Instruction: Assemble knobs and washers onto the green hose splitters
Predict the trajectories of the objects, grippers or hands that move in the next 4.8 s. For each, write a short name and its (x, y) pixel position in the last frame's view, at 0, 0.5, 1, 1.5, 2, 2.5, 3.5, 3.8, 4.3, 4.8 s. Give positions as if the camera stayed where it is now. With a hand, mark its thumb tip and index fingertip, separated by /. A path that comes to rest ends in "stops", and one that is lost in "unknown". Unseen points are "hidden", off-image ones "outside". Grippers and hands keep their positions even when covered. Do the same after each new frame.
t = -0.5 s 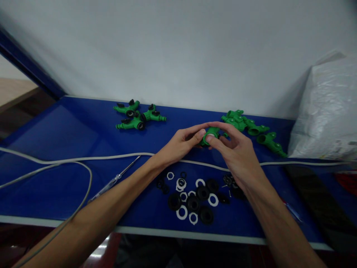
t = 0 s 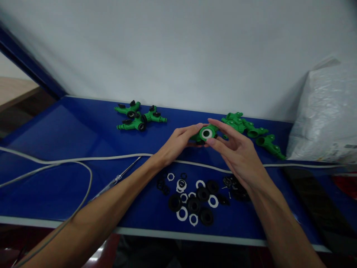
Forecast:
green hose splitter: (207, 134) (208, 134) (207, 133) (208, 133) (208, 134) (206, 135) (199, 131) (191, 123) (193, 129) (194, 129)
white sealing washer: (206, 134) (204, 135) (204, 134) (205, 134) (205, 135) (201, 133) hidden hidden (191, 120) (193, 123)
left hand: (203, 125)/(213, 126) (205, 135)/(212, 130) (211, 136)/(215, 134) (209, 133)/(215, 129) (207, 132)/(214, 129) (201, 131)/(203, 142) (199, 116)/(206, 134) (181, 109)/(201, 121) (188, 115)/(204, 122) (191, 116)/(206, 124)
right hand: (208, 140)/(209, 120) (207, 139)/(209, 124) (208, 139)/(211, 124) (208, 139)/(211, 125) (207, 139)/(211, 125) (206, 140)/(209, 127) (205, 137)/(205, 130) (213, 157)/(212, 151) (214, 189)/(206, 183) (213, 185)/(207, 181)

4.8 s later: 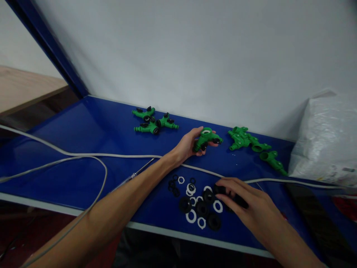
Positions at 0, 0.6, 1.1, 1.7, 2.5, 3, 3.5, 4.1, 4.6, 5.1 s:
green hose splitter: (206, 138) (210, 141) (210, 142) (209, 139) (209, 134) (205, 138) (205, 143) (202, 143) stops
black threaded adapter: (219, 191) (220, 131) (219, 135) (221, 136) (218, 137) (215, 140) (216, 144) (210, 139) (211, 142) (211, 142)
white sealing washer: (206, 132) (214, 136) hidden hidden hidden hidden hidden hidden hidden hidden
left hand: (206, 126)/(217, 134) (214, 128)/(220, 142) (214, 133)/(216, 136) (211, 132)/(211, 131) (210, 132)/(210, 130) (211, 128)/(212, 133) (215, 133)/(215, 142) (208, 131)/(209, 141) (210, 133)/(210, 143) (210, 133)/(210, 144)
right hand: (222, 191)/(217, 186) (221, 136)/(224, 132) (220, 141)/(220, 141) (219, 142)/(219, 128) (218, 142)/(218, 132) (215, 143)/(210, 132) (208, 146)/(216, 149) (210, 149)/(210, 134) (212, 149)/(210, 136) (211, 149)/(208, 139)

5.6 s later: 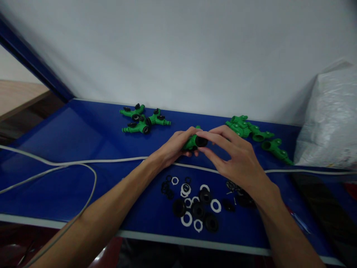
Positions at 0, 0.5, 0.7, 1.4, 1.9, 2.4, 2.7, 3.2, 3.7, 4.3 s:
green hose splitter: (193, 141) (193, 138) (194, 136) (195, 131) (195, 133) (193, 134) (195, 132) (195, 132) (191, 142) (193, 138)
left hand: (202, 129)/(203, 142) (201, 125)/(204, 137) (201, 124)/(204, 134) (206, 125)/(203, 127) (201, 120)/(203, 131) (200, 122)/(202, 131) (202, 121)/(201, 130) (201, 122)/(201, 131) (202, 127)/(204, 147) (201, 124)/(203, 141)
right hand: (202, 148)/(198, 136) (199, 147)/(199, 138) (198, 146)/(203, 141) (198, 143)/(208, 140) (198, 144)/(202, 140) (198, 146)/(201, 140) (199, 139)/(209, 142) (197, 143)/(206, 141) (195, 148)/(196, 135) (197, 146)/(200, 138)

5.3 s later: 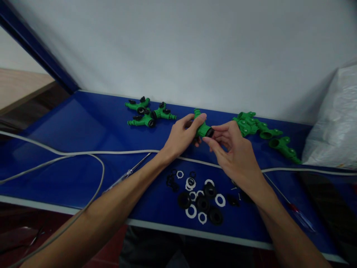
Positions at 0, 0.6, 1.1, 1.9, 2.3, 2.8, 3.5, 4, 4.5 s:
green hose splitter: (201, 127) (192, 126) (191, 128) (196, 134) (198, 135) (198, 133) (216, 123) (213, 121) (212, 121)
black threaded adapter: (209, 132) (198, 123) (195, 124) (197, 132) (201, 135) (202, 137) (215, 128) (211, 128) (208, 127)
small white washer: (180, 174) (180, 174) (182, 177) (208, 135) (203, 135) (204, 137) (214, 128) (211, 128) (208, 127)
left hand: (206, 115)/(206, 126) (194, 107)/(201, 119) (198, 111)/(208, 122) (206, 120)/(205, 136) (208, 121)/(207, 138) (209, 118)/(206, 133) (210, 122)/(216, 121) (208, 129)/(213, 120) (208, 128)/(215, 121)
right hand: (203, 139)/(213, 133) (180, 175)/(180, 172) (181, 178)/(180, 179) (210, 140)/(208, 141) (210, 140)/(203, 139) (205, 136)/(214, 124) (212, 127)/(212, 120) (213, 128)/(214, 117) (211, 130)/(215, 114)

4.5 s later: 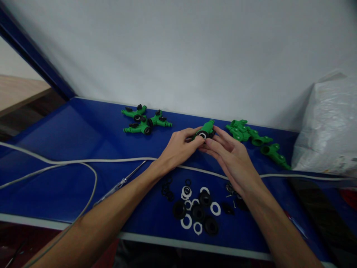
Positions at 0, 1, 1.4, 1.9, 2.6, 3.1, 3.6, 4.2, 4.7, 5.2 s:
black threaded adapter: (202, 136) (205, 135) (205, 134) (205, 135) (210, 134) (206, 140) stops
small white washer: (202, 136) (205, 134) (205, 134) (205, 134) (210, 134) hidden hidden (207, 140) stops
left hand: (202, 136)/(209, 129) (209, 135)/(210, 134) (208, 135)/(209, 142) (207, 135)/(208, 143) (204, 126)/(211, 131) (205, 127)/(206, 133) stops

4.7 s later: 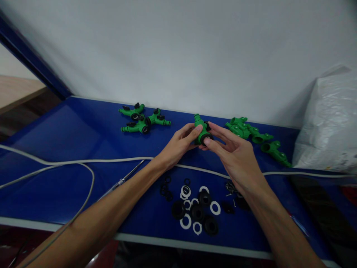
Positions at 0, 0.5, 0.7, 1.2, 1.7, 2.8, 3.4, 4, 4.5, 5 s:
green hose splitter: (201, 130) (200, 130) (200, 130) (202, 129) (205, 134) (207, 130) (208, 128) stops
left hand: (204, 127)/(206, 129) (204, 125)/(204, 131) (203, 125)/(203, 130) (206, 126)/(208, 128) (203, 130)/(211, 130) (209, 133)/(211, 122) (211, 131)/(207, 120) (207, 130)/(208, 118) (205, 130)/(209, 120) (205, 134)/(210, 122)

